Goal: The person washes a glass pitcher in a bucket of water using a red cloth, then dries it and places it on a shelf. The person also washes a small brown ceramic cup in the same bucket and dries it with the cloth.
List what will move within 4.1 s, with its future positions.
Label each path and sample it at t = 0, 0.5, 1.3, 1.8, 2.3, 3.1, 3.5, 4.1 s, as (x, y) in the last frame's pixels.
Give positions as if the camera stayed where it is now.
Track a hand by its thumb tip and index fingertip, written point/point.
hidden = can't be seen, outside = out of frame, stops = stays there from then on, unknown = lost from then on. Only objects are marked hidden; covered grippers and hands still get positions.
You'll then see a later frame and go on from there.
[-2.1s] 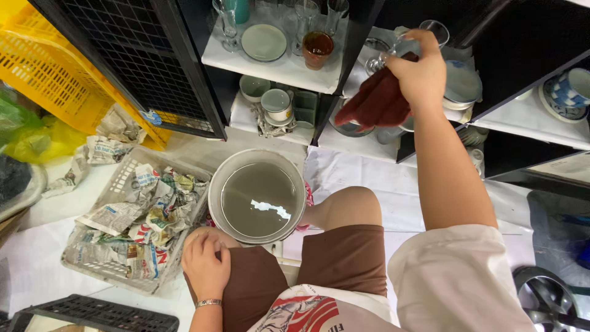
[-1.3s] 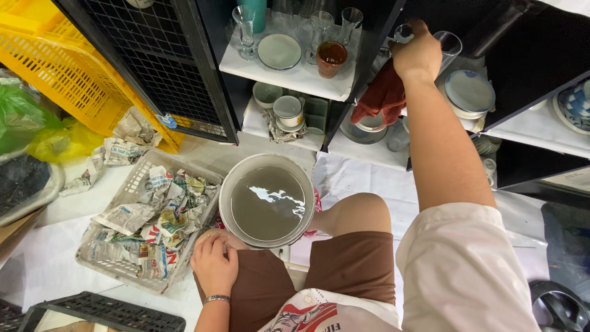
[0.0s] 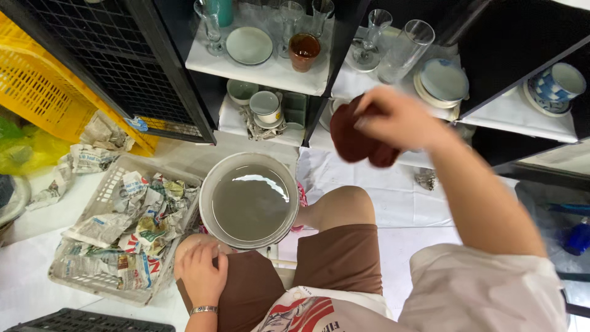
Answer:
dark red cloth: (360, 136) (257, 248) (172, 239) (182, 228) (183, 230) (185, 232) (187, 234) (194, 238)
clear glass pitcher: (464, 20) (464, 20) (464, 20) (450, 14) (444, 23) (466, 15) (452, 55) (243, 203)
left hand: (221, 250)/(214, 242) (264, 263)/(260, 242) (187, 245)/(179, 241) (194, 231)/(185, 219) (194, 242)/(184, 228) (196, 248)/(185, 244) (196, 249)/(186, 245) (206, 256)/(194, 249)
right hand: (365, 127)/(364, 113) (262, 249)/(244, 226) (468, 30)/outside (468, 21)/(456, 4) (467, 25)/(462, 12) (502, 36)/(505, 0) (493, 106)/(523, 68) (276, 223)/(277, 196)

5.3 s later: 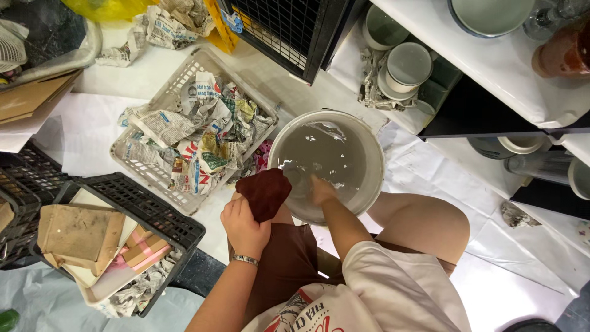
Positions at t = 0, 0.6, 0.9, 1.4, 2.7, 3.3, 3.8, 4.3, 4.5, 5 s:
clear glass pitcher: (300, 180) (299, 177) (302, 180) (319, 189) (327, 172) (320, 172) (331, 164) (328, 160) (328, 157) (332, 149)
right hand: (306, 198)/(313, 180) (298, 189)/(300, 170) (311, 183)/(312, 177) (327, 187)/(334, 188) (331, 179)/(329, 180) (336, 173)/(335, 163) (346, 174)/(334, 157) (352, 172)/(337, 159) (352, 165)/(338, 157) (362, 167)/(347, 155)

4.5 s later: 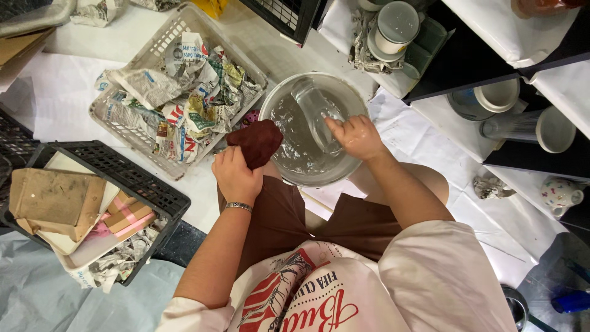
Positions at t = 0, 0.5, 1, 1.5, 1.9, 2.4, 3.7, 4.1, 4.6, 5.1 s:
clear glass pitcher: (317, 116) (322, 104) (326, 90) (325, 69) (329, 53) (326, 108) (309, 161) stops
right hand: (340, 125)/(327, 116) (350, 123)/(336, 109) (357, 110)/(345, 98) (361, 101)/(351, 88) (367, 94)/(362, 79) (356, 123)/(351, 112) (313, 153)/(318, 157) (313, 156)/(318, 163) (316, 156)/(319, 158) (317, 160)/(319, 160)

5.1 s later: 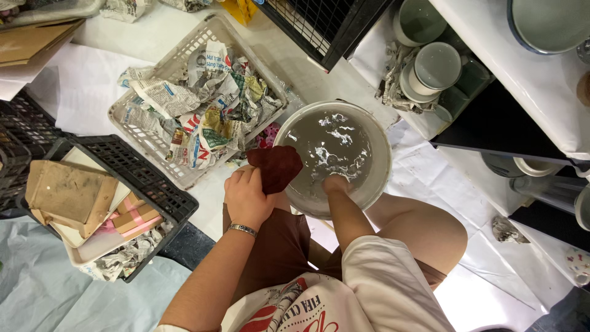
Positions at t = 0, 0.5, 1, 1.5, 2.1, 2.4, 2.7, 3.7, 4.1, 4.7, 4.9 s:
clear glass pitcher: (323, 180) (324, 181) (321, 174) (315, 172) (320, 165) (317, 169) (323, 170) (321, 180) (321, 179) (321, 168) (326, 158)
right hand: (328, 181)/(330, 181) (331, 179)/(333, 179) (328, 171)/(330, 169) (319, 170)/(321, 171) (317, 169)/(318, 168) (314, 176)/(321, 169) (318, 181)/(323, 178) (323, 178)/(326, 179) (323, 181)/(326, 184) (331, 172)/(333, 159) (339, 164)/(345, 149)

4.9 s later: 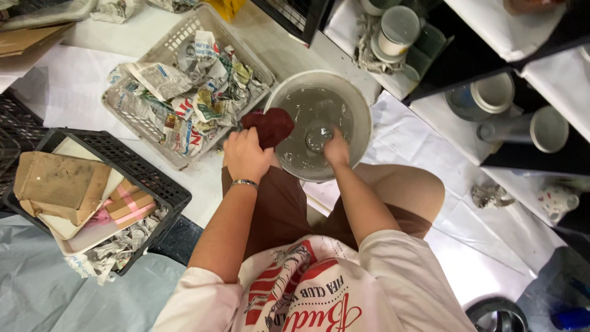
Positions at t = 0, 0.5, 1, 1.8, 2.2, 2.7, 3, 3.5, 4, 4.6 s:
clear glass pitcher: (319, 136) (334, 120) (324, 116) (319, 116) (319, 120) (318, 110) (317, 104) (316, 98) (321, 93) (302, 151)
right hand: (331, 140)/(335, 127) (345, 135)/(350, 117) (336, 131)/(334, 131) (332, 139)/(333, 141) (331, 141)/(328, 135) (333, 136)/(330, 132) (332, 128)/(336, 134) (327, 123)/(319, 105) (333, 120)/(325, 107) (314, 149)/(311, 143)

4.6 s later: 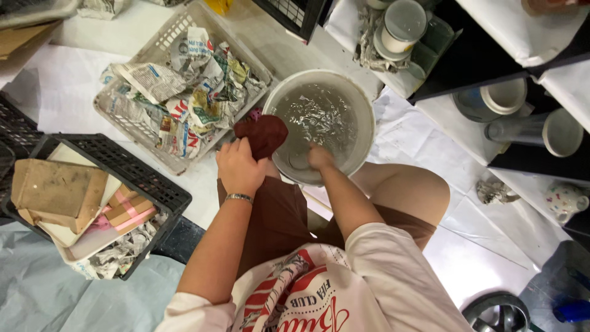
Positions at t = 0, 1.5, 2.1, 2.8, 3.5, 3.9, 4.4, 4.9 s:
clear glass pitcher: (301, 152) (298, 162) (301, 156) (318, 132) (311, 130) (307, 115) (307, 95) (319, 71)
right hand: (312, 151)/(309, 144) (306, 152)/(307, 154) (313, 160)/(314, 159) (318, 140)/(315, 143) (318, 147)/(314, 140) (319, 142)/(313, 134) (316, 126)/(306, 102) (318, 107)/(315, 84)

